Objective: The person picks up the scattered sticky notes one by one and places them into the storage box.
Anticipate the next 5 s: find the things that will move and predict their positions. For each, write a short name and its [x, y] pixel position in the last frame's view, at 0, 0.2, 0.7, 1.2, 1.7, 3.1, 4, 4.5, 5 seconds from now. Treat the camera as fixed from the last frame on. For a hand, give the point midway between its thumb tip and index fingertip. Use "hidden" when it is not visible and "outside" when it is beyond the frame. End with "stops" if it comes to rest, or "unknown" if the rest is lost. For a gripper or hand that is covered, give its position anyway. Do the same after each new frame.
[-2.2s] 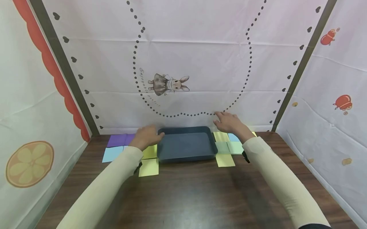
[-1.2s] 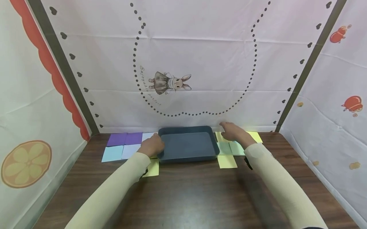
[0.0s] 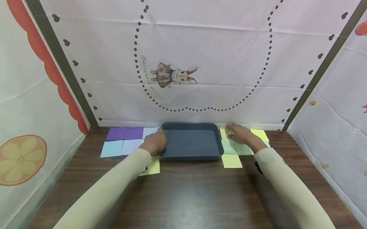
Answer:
yellow sticky note: [225, 134] [225, 134] [227, 134] [228, 133] [229, 126] [211, 139] [209, 149] stops
right hand: [218, 132] [218, 132] [218, 133] [220, 128] [221, 121] [202, 132] [199, 143] stops

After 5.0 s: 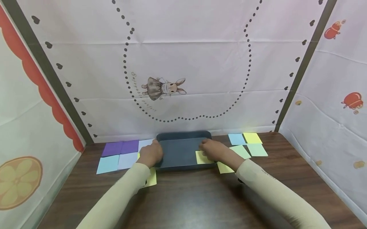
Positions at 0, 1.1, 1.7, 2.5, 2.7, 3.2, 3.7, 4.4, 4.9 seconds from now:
light green sticky note: [224, 155] [224, 155] [224, 155] [223, 153] [223, 153] [223, 153] [224, 153] [224, 141] [212, 139]
right hand: [195, 152] [211, 138] [209, 151] [210, 150] [210, 150] [212, 147] [216, 146] [217, 134] [205, 132]

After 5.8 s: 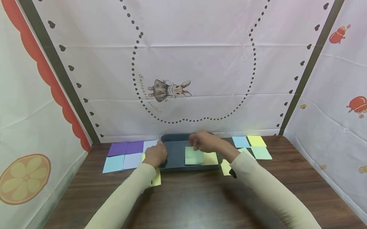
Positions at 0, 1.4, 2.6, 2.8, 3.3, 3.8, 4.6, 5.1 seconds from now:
right hand: [186, 148] [182, 156] [189, 148] [197, 145] [207, 141] [220, 145] [229, 150] [229, 151]

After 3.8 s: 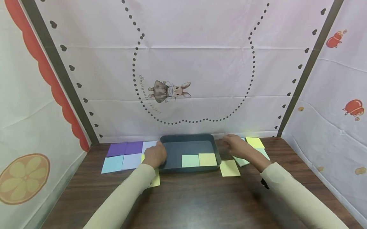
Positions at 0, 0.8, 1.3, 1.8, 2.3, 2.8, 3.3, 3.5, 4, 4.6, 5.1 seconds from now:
light green sticky note: [241, 160] [241, 160] [243, 158] [243, 158] [244, 157] [241, 154] [232, 146] [226, 143] [207, 143] [193, 146] [182, 150]
right hand: [219, 146] [227, 152] [228, 152] [228, 152] [231, 150] [230, 148] [221, 140] [215, 136] [195, 137] [181, 138] [171, 143]

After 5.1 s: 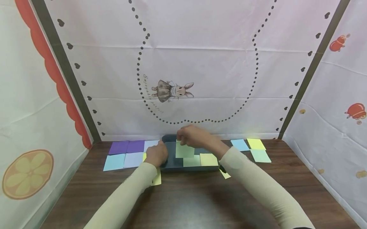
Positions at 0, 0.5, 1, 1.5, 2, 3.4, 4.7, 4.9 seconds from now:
light green sticky note: [185, 149] [179, 154] [178, 155] [176, 160] stops
right hand: [173, 142] [168, 147] [167, 148] [165, 152] [164, 155] [168, 149] [196, 142] [200, 141]

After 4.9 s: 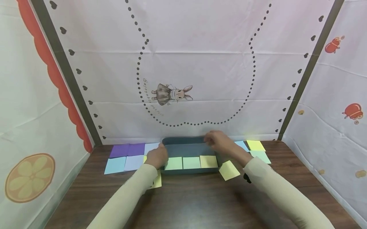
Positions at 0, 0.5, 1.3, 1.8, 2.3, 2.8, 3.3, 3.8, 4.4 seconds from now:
yellow sticky note: [229, 170] [229, 170] [229, 170] [229, 171] [231, 173] [232, 174] [233, 175] [233, 173] [233, 163]
right hand: [200, 143] [207, 145] [216, 159] [216, 168] [217, 169] [223, 166] [223, 167] [223, 164] [225, 154]

